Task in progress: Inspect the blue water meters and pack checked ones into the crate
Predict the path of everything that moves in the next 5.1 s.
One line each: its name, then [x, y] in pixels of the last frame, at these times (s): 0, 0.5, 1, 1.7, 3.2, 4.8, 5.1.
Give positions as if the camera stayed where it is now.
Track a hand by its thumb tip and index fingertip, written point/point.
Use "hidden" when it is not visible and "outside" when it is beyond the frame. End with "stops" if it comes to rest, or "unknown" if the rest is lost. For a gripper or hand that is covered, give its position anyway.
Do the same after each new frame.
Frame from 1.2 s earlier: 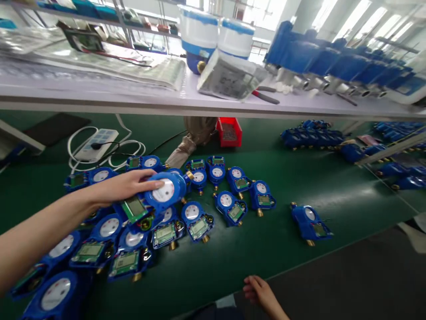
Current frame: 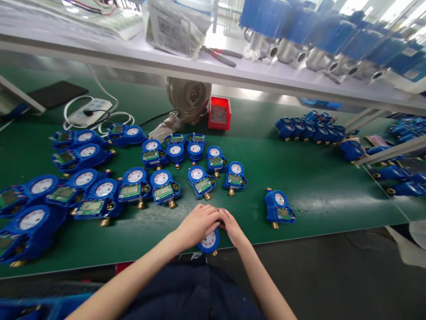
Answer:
blue water meter: [207, 236] [203, 231] [202, 230] [162, 269] outside outside outside
left hand: [218, 225]/[221, 222] [202, 240]/[198, 233] [201, 236]/[198, 226] [157, 276]/[159, 260] unknown
right hand: [221, 210]/[217, 209] [206, 211]/[202, 206] [206, 211]/[202, 205] [162, 243]/[163, 231] outside unknown

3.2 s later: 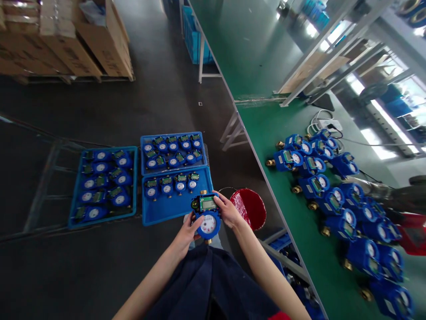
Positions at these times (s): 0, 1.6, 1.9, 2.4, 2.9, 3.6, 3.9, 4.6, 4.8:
blue water meter: [207, 215] [204, 187] [201, 195] [197, 189] [204, 181] [204, 181] [204, 181] hidden hidden
left hand: [202, 216]/[201, 210] [203, 188]/[200, 188] [204, 199]/[202, 198] unknown

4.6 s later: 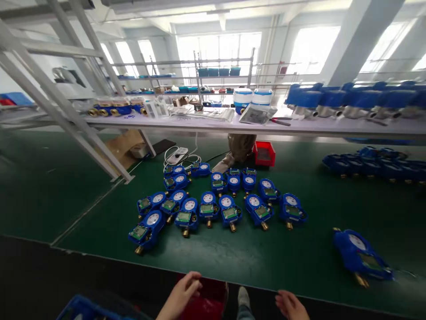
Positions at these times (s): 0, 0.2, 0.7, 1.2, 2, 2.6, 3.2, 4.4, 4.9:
blue water meter: [208, 206] [208, 206] [208, 206] [208, 206] [207, 208] [210, 232] [209, 250] hidden [277, 238]
left hand: [198, 280]/[201, 278] [201, 247]/[202, 244] [175, 194]/[172, 193] [187, 190]/[182, 186] [207, 193]/[211, 193] [210, 211]/[215, 212] [208, 234]/[206, 234] unknown

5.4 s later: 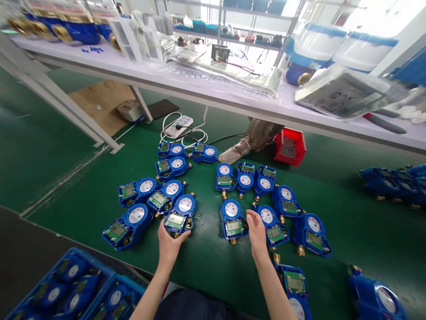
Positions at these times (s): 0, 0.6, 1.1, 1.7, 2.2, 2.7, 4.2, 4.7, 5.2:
blue water meter: [180, 214] [199, 184] [202, 171] stops
blue water meter: [233, 220] [233, 220] [232, 219] [210, 218] [206, 205] [203, 203] stops
blue water meter: [272, 226] [272, 226] [272, 226] [272, 226] [272, 226] [272, 226] hidden hidden [174, 247]
left hand: [186, 229]/[165, 218] [204, 195]/[186, 184] [201, 182]/[190, 165] [192, 194]/[186, 183] [158, 223]/[154, 214] [163, 232]/[161, 224] unknown
right hand: [248, 214]/[247, 211] [239, 206]/[234, 210] [238, 206]/[236, 206] [218, 208]/[218, 206] [213, 197]/[214, 197] [219, 207]/[218, 206] [334, 313]/[317, 301] unknown

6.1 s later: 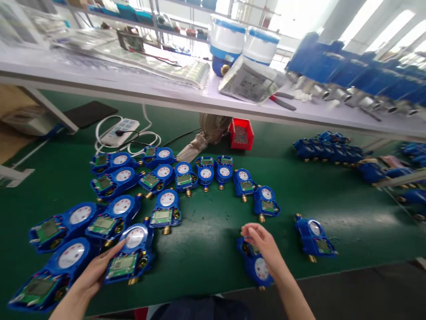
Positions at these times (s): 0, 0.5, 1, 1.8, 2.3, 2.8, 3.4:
blue water meter: [266, 201] [266, 202] [285, 200] [200, 235] [232, 219] [209, 225] [196, 217]
right hand: [252, 226]/[248, 226] [279, 197]/[271, 204] [294, 199]/[288, 198] [204, 228]/[204, 230] [241, 215]/[221, 225] [210, 222]/[210, 223] [198, 210]/[198, 212]

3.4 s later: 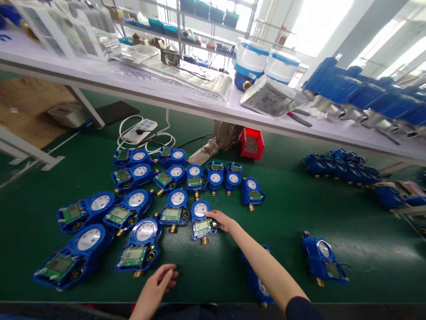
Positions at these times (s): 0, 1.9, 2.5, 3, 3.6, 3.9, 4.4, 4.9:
blue water meter: [252, 191] [176, 282] [177, 261] stops
right hand: [206, 212]/[205, 215] [185, 267]/[184, 267] [187, 253]/[186, 257] [229, 289]/[222, 269] [278, 255]/[268, 246] [275, 258]/[268, 248] stops

